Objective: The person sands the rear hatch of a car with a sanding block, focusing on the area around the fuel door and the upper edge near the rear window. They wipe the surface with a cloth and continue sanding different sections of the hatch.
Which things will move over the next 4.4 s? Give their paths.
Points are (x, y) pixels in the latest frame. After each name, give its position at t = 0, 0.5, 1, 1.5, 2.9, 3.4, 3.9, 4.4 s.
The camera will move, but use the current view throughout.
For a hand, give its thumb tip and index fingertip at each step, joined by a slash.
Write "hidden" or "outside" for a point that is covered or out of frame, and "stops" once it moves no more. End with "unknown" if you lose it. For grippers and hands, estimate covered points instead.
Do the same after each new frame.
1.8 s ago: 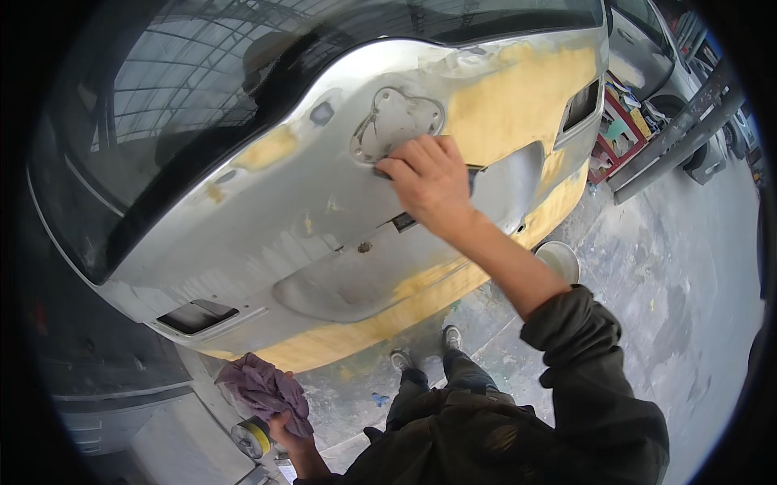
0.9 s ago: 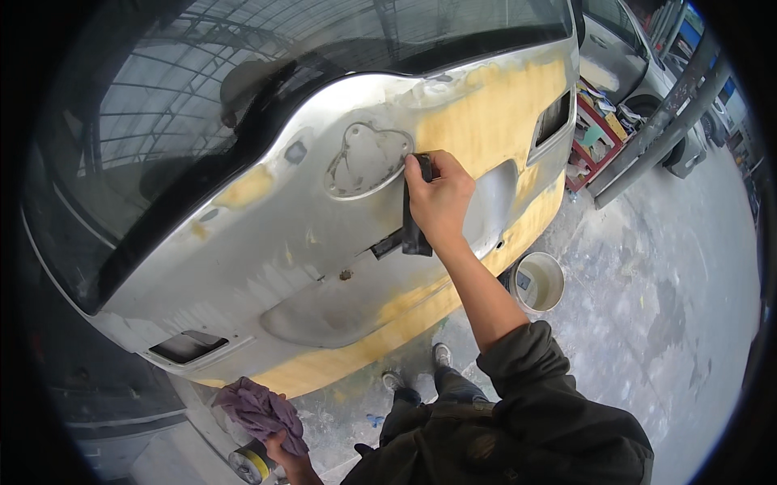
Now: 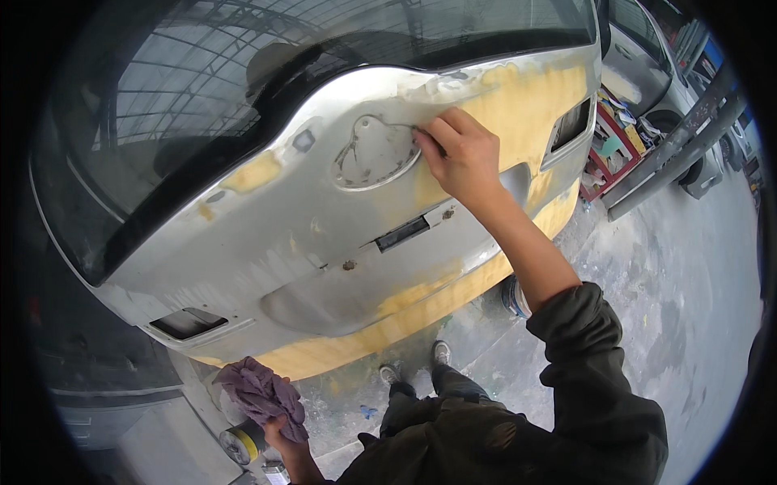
black sandpaper sheet: (435, 145) (399, 131) (376, 181) (364, 191) (334, 226) (349, 206) (364, 187) (476, 177)
purple cloth: (262, 394) (253, 409) (256, 405) (250, 402) (247, 404) (256, 409) (268, 413) (275, 417)
left hand: (280, 421)/(267, 383) (269, 431)/(254, 394) (272, 431)/(257, 392) (268, 427)/(255, 388) (262, 430)/(250, 393) (272, 433)/(258, 394) (288, 438)/(270, 398) (292, 440)/(274, 404)
right hand: (420, 138)/(425, 134) (387, 123)/(388, 116) (376, 116)/(389, 116) (375, 121)/(385, 122) (347, 160)/(353, 159) (357, 180)/(355, 178) (356, 182)/(354, 179) (441, 141)/(443, 134)

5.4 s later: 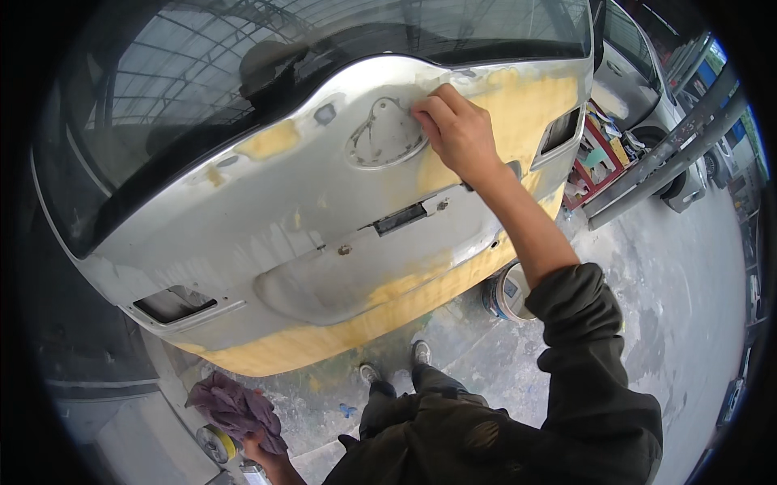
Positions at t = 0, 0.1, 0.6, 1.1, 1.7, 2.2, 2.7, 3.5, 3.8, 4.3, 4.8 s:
black sandpaper sheet: hidden hidden (371, 301) (346, 315) (397, 150) (359, 134) (416, 124) (318, 171) (385, 212) (228, 269) (318, 245)
purple cloth: (238, 409) (238, 401) (288, 374) (311, 350) (271, 377) (262, 381) (270, 376) (279, 387) (286, 393) (270, 414) (278, 416)
left hand: (256, 433)/(238, 394) (257, 433)/(239, 393) (303, 408)/(298, 343) (326, 382)/(303, 338) (292, 403)/(261, 352) (277, 403)/(263, 360) (284, 403)/(268, 357) (293, 409)/(283, 370) (302, 416)/(279, 380) (289, 433)/(265, 399) (296, 439)/(285, 422)
right hand: (416, 113)/(419, 111) (411, 118)/(414, 116) (357, 250)/(353, 247) (332, 318)/(331, 303) (400, 169)/(414, 116) (370, 149)/(388, 95) (435, 138)/(410, 80) (344, 175)/(316, 133) (393, 210)/(365, 184) (248, 261)/(209, 247) (331, 240)/(301, 219)

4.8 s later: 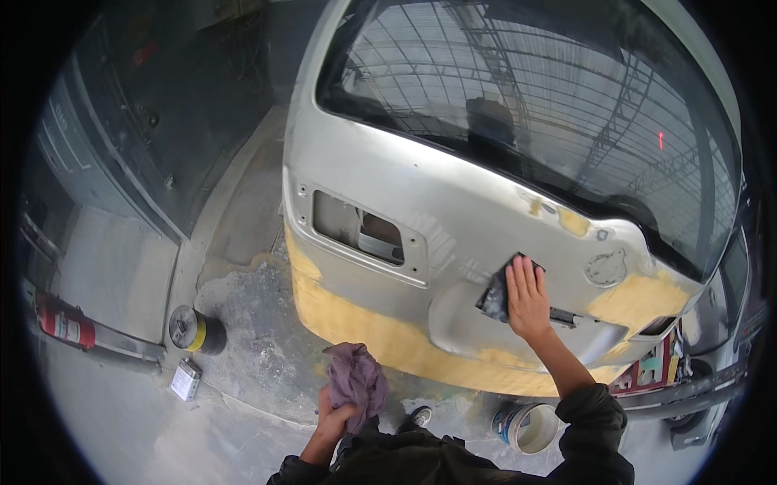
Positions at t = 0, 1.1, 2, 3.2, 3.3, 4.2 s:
black sandpaper sheet: (503, 291) (381, 201) (514, 311) (316, 281) (345, 290) (423, 319)
purple cloth: (356, 381) (314, 384) (307, 385) (263, 404) (278, 396) (290, 390)
left hand: (355, 409)/(354, 389) (320, 408)/(315, 387) (311, 411)/(311, 392) (273, 424)/(259, 391) (286, 419)/(273, 385) (297, 415)/(290, 378)
right hand: (512, 295)/(508, 266) (399, 198)/(370, 169) (518, 319)/(506, 288) (330, 278)/(318, 252) (358, 290)/(344, 263) (434, 324)/(431, 295)

